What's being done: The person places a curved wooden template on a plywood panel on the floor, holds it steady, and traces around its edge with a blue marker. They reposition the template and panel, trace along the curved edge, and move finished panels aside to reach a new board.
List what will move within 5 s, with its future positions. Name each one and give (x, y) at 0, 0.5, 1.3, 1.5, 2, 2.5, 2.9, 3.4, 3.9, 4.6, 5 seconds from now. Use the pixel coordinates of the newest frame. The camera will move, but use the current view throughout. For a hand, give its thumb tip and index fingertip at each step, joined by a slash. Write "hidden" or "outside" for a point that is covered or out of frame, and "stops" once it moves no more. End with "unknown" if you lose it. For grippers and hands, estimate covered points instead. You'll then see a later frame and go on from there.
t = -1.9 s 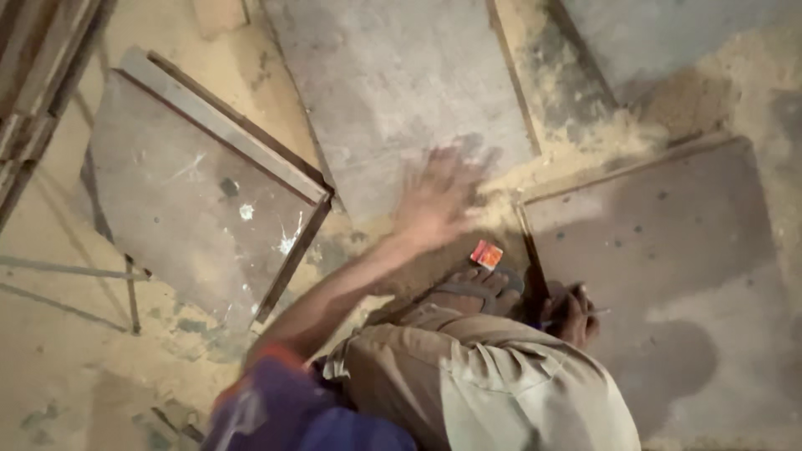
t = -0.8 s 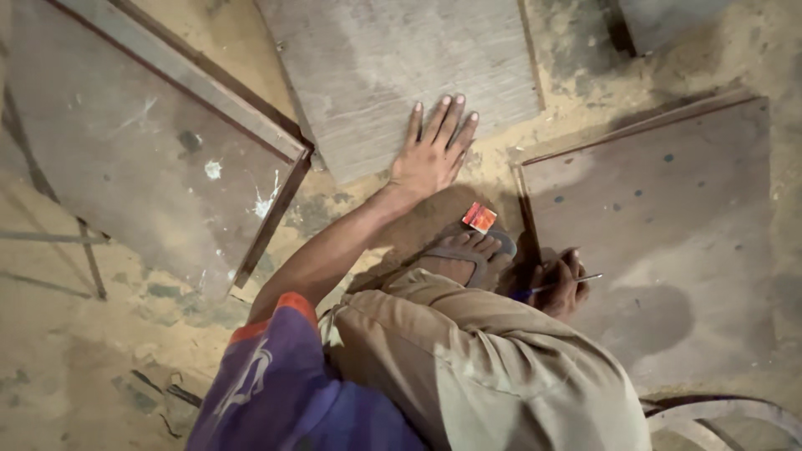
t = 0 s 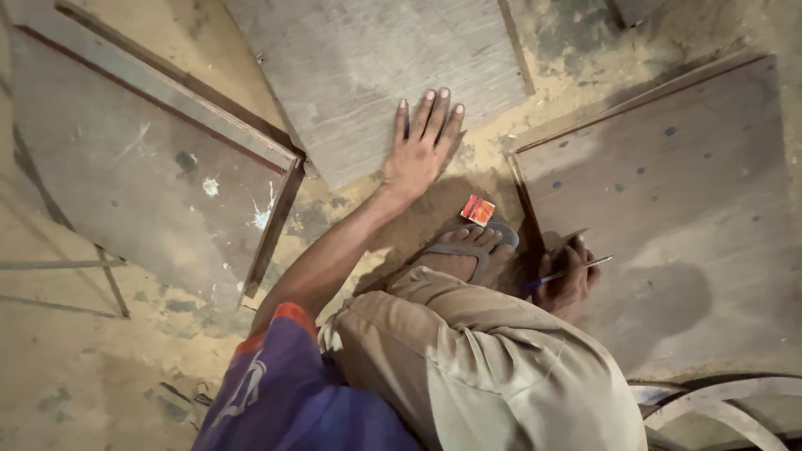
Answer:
blue pen: (568, 272) (563, 272) (574, 278) (576, 279) (583, 282) (621, 335) (567, 309) (613, 344) (602, 376) (646, 369) (673, 356)
brown plywood panel with dark spots: (662, 219) (662, 219) (662, 219) (662, 219) (662, 219) (662, 219) (633, 238) (631, 229) stops
left hand: (455, 140)/(458, 106) (440, 141)/(456, 107) (462, 134)/(475, 98) (463, 143)/(475, 97) (501, 163)/(513, 106) (635, 166)/(659, 123) (606, 160)/(620, 106) (607, 157)/(624, 112) (605, 154)/(624, 110) (604, 133)/(602, 93) (610, 134)/(598, 88)
right hand: (547, 256)/(568, 246) (547, 255)/(567, 246) (549, 272)/(572, 249) (549, 278)/(575, 253) (569, 279)/(577, 261) (624, 314)/(611, 302) (572, 288)/(563, 281) (622, 334)/(648, 349) (603, 356)/(615, 365) (649, 348)/(660, 359) (677, 335)/(686, 351)

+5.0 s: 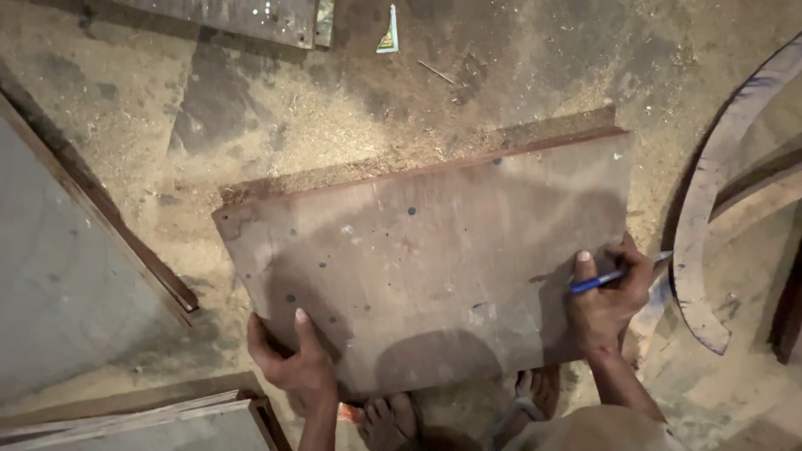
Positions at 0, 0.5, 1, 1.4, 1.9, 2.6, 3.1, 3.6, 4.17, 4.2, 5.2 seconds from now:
blue pen: (609, 277) (604, 277) (620, 291) (655, 277) (637, 348) (790, 444) (671, 372) (577, 222) (639, 161) (639, 161) (671, 144)
brown plywood panel with dark spots: (434, 263) (423, 261) (431, 258) (446, 271) (445, 285) (443, 276) stops
curved wooden template with ink blot: (721, 225) (721, 225) (721, 225) (674, 228) (669, 228) (736, 287) (511, 253) (410, 251) (422, 253) (424, 253) (467, 226)
curved wooden template with ink-stained edge: (706, 175) (706, 175) (706, 175) (706, 175) (678, 185) (705, 149) stops
left hand: (299, 313)/(249, 316) (296, 316)/(250, 319) (294, 314)/(247, 317) (289, 304)/(245, 307) (292, 306)/(243, 306) (297, 300)/(246, 297) (380, 336)/(339, 307) (283, 254)/(272, 195) (240, 247)/(231, 202) (239, 244)/(224, 199) (276, 239)/(249, 184)
right hand: (584, 255)/(614, 248) (580, 256)/(612, 245) (608, 258)/(636, 242) (649, 273)/(672, 255) (639, 337)/(663, 325) (795, 443)/outside (650, 363)/(675, 346) (549, 232)/(553, 195) (637, 181)/(604, 132) (637, 180)/(605, 132) (627, 145)/(616, 113)

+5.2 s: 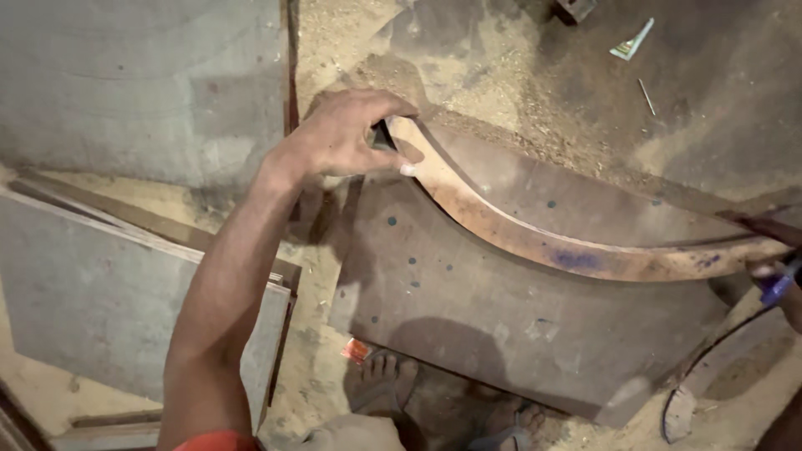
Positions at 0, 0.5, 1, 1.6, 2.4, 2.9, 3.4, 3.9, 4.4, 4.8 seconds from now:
blue pen: (782, 282) (781, 267) (772, 284) (785, 267) (772, 255) (769, 253) (763, 245) (770, 275) (767, 269) (771, 274)
curved wooden template with ink blot: (551, 253) (552, 257) (533, 256) (552, 253) (559, 230) (549, 234) (551, 236) (545, 246) (556, 250) (554, 253)
left hand: (412, 169)/(410, 112) (407, 183)/(408, 119) (390, 180)/(395, 121) (402, 164)/(412, 115) (414, 139)/(418, 93) (409, 145)/(414, 85) (537, 310)/(539, 253) (539, 306)/(545, 249) (383, 153)/(414, 110) (384, 143)/(410, 107)
right hand: (736, 262)/(742, 230) (733, 265)/(752, 229) (732, 275)/(759, 239) (738, 262)/(755, 236) (735, 216)/(750, 195) (752, 241)/(764, 210) (748, 246)/(760, 218) (746, 264)/(766, 230) (736, 251)/(752, 220) (741, 260)/(757, 233)

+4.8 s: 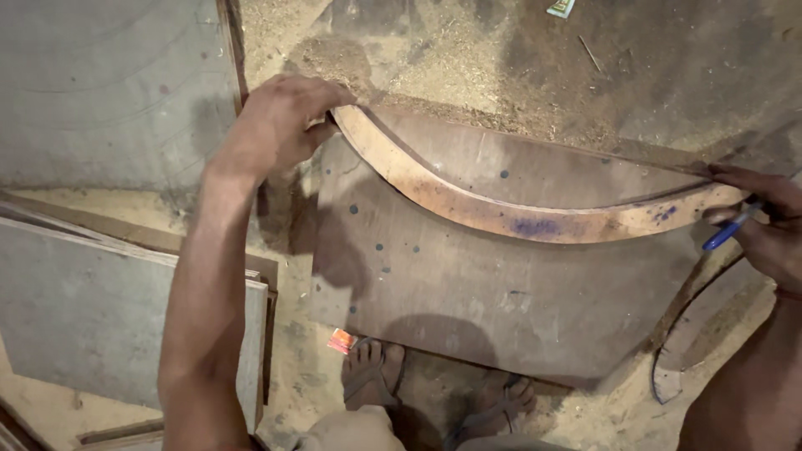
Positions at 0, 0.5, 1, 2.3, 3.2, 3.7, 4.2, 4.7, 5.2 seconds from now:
blue pen: (737, 222) (734, 224) (744, 214) (409, 118) (653, 217) outside (627, 285) (631, 281) (364, 212)
curved wooden template with ink blot: (516, 223) (515, 221) (517, 221) (508, 218) (487, 220) (496, 222) (520, 224) (521, 211) (532, 200)
left hand: (333, 131)/(353, 92) (485, 282)/(496, 222) (505, 279)/(517, 228) (494, 262)/(509, 229) (499, 282)/(514, 226) (500, 281)/(517, 229) (468, 246)/(510, 222) (514, 182)/(496, 180) (556, 191)/(538, 191)
right hand: (706, 211)/(719, 182) (704, 212)/(720, 180) (706, 213)/(719, 178) (374, 117)/(370, 102) (619, 227)/(605, 216) (777, 191)/(773, 178) (603, 261)/(620, 237) (604, 261)/(617, 242) (370, 234)/(367, 208)

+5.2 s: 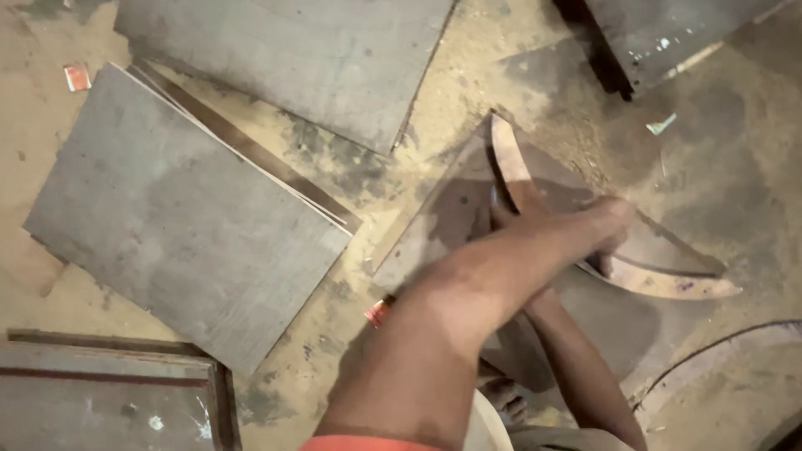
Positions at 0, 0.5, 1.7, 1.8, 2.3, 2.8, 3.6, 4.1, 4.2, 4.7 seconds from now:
blue pen: (494, 207) (476, 155) (637, 355) (670, 358) (732, 349) (631, 345) (725, 342) (719, 331) (723, 327) (685, 363)
curved wooden template with ink blot: (579, 257) (587, 255) (547, 253) (546, 253) (563, 259) (556, 256) (574, 264) (579, 262) (578, 262) (542, 294)
left hand: (600, 256)/(586, 252) (613, 261)/(600, 259) (557, 237)/(547, 238) (552, 235)/(541, 235) (546, 228)/(567, 257) (555, 231)/(555, 249) (541, 232)/(610, 221) (492, 199)/(482, 126) (488, 201)/(481, 128) (452, 239)/(451, 171)
right hand: (491, 225)/(496, 205) (473, 154)/(481, 131) (632, 326)/(637, 319) (667, 334)/(672, 327) (737, 327)/(735, 322) (635, 327)/(641, 318) (717, 316)/(753, 318) (694, 301)/(741, 304) (693, 302)/(740, 303) (661, 339)/(706, 337)

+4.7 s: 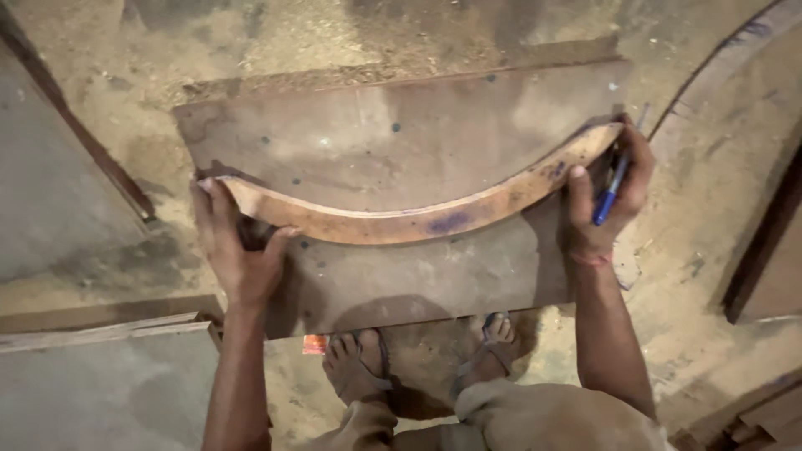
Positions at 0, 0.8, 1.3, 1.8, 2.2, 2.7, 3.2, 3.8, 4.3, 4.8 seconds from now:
blue pen: (617, 179) (623, 162) (609, 169) (620, 159) (619, 167) (616, 161) (613, 163) (617, 154) (618, 156) (605, 216)
curved wooden template with ink blot: (416, 225) (420, 213) (427, 208) (432, 202) (418, 208) (417, 208) (423, 203) (423, 203) (430, 200) (432, 197)
left hand: (299, 230)/(212, 180) (290, 218)/(207, 174) (308, 204)/(215, 155) (311, 199)/(214, 145) (297, 208)/(209, 155) (297, 208)/(207, 155) (300, 199)/(208, 150) (292, 197)/(204, 151) (444, 253)/(425, 207) (459, 260)/(440, 199)
right hand: (578, 169)/(627, 130) (584, 157)/(636, 120) (559, 156)/(612, 111) (573, 152)/(629, 113) (574, 154)/(632, 115) (569, 150)/(624, 115) (568, 146)/(622, 112) (568, 147)/(619, 113) (567, 146)/(621, 114) (590, 174)/(609, 132)

